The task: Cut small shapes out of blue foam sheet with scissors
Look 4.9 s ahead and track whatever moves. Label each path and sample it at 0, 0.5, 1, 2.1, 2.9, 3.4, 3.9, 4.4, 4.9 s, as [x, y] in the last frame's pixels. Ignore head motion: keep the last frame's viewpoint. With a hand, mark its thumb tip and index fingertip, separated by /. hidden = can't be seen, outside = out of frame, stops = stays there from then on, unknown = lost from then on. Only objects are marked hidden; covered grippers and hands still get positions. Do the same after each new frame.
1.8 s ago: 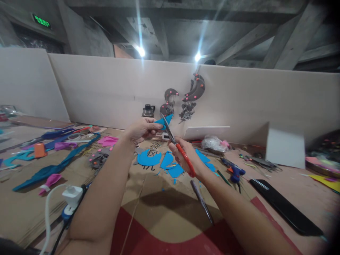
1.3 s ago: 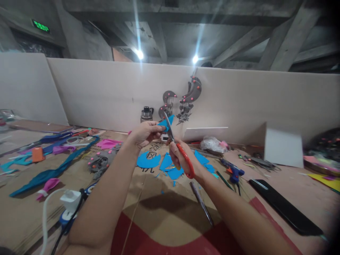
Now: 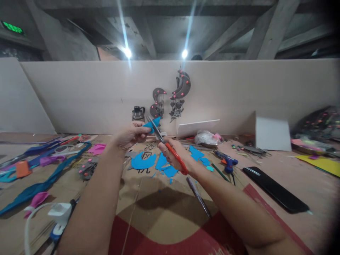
red-handled scissors: [164, 142] [163, 141] [193, 124] [193, 129] [166, 139] [166, 140] [168, 138] stops
small blue foam piece: [152, 125] [150, 127] [153, 129] [176, 128] [149, 116] [149, 116] [157, 119] [160, 121] [160, 121]
left hand: [152, 130]/[148, 131] [151, 133]/[144, 134] [153, 135]/[147, 136] [180, 132]/[177, 135] [149, 118]/[146, 121] [149, 118]/[146, 122] [157, 121]/[154, 125] [160, 123]/[157, 126] [161, 123]/[157, 126]
right hand: [156, 146]/[162, 150] [157, 148]/[161, 150] [182, 126]/[184, 120] [179, 129]/[186, 124] [158, 142]/[164, 148] [158, 143]/[165, 148] [160, 141]/[167, 147] [162, 137]/[169, 146] [163, 136]/[169, 147]

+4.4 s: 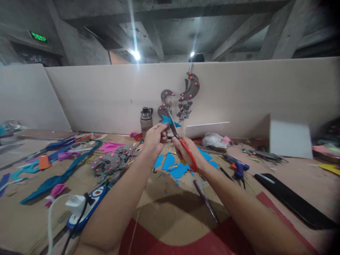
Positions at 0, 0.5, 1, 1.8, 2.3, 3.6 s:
left hand: [169, 125]/[166, 127] [169, 124]/[166, 127] [168, 124]/[165, 127] [166, 125]/[160, 128] [163, 127]/[156, 130] [163, 128]/[154, 131]
right hand: [171, 138]/[177, 148] [172, 138]/[177, 149] [171, 138]/[178, 149] [170, 141]/[175, 148] [169, 143]/[173, 149] [168, 145]/[174, 150]

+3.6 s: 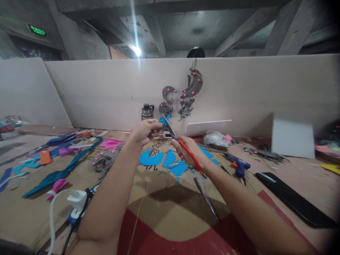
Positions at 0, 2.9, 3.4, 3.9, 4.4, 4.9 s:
red-handled scissors: [177, 139] hidden hidden [175, 173] [199, 130] [187, 140]
small blue foam piece: [165, 121] [196, 154] [197, 157] [190, 143] [167, 119] [161, 116]
left hand: [165, 125]/[156, 128] [195, 157]/[192, 159] [197, 160]/[194, 162] [191, 145]/[186, 149] [168, 120]/[164, 125] [164, 118]/[160, 121]

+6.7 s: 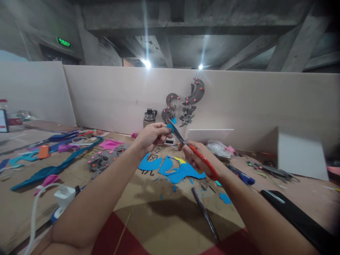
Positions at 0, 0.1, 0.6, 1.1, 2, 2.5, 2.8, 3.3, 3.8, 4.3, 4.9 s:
red-handled scissors: [185, 143] [185, 143] [185, 143] [184, 144] [185, 147] [186, 148] [185, 149] [196, 137] [192, 140] [187, 140] hidden
small blue foam piece: [171, 127] [170, 127] [171, 127] [170, 128] [169, 130] [169, 131] [167, 131] [178, 146] hidden hidden [185, 140]
left hand: [172, 130]/[167, 132] [172, 130]/[167, 132] [173, 131]/[167, 133] [172, 132]/[167, 133] [170, 136]/[163, 138] [168, 137]/[164, 139] [168, 136]/[163, 138] [180, 149]/[177, 149] [178, 156]/[179, 156] [176, 157]/[178, 156] [189, 142]/[186, 144]

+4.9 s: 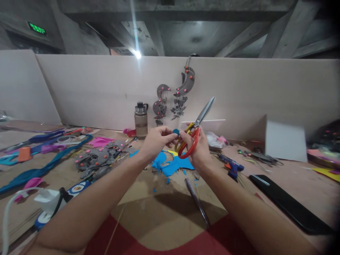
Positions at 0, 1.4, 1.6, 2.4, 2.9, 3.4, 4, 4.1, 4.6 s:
small blue foam piece: [176, 132] [160, 123] stops
left hand: [180, 135]/[177, 136] [162, 124]/[159, 125] [162, 124]/[158, 126] [161, 124]/[157, 125] [161, 125]/[157, 125] [162, 124]/[156, 126] stops

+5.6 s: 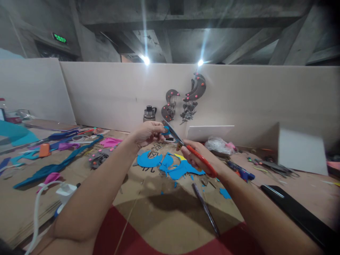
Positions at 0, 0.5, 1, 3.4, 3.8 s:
small blue foam piece: [166, 130] [166, 131] [166, 132] [172, 124] [172, 125]
left hand: [168, 131]/[163, 132] [167, 132]/[163, 133] [169, 133]/[163, 134] [175, 125]/[173, 127] [174, 125]/[173, 126]

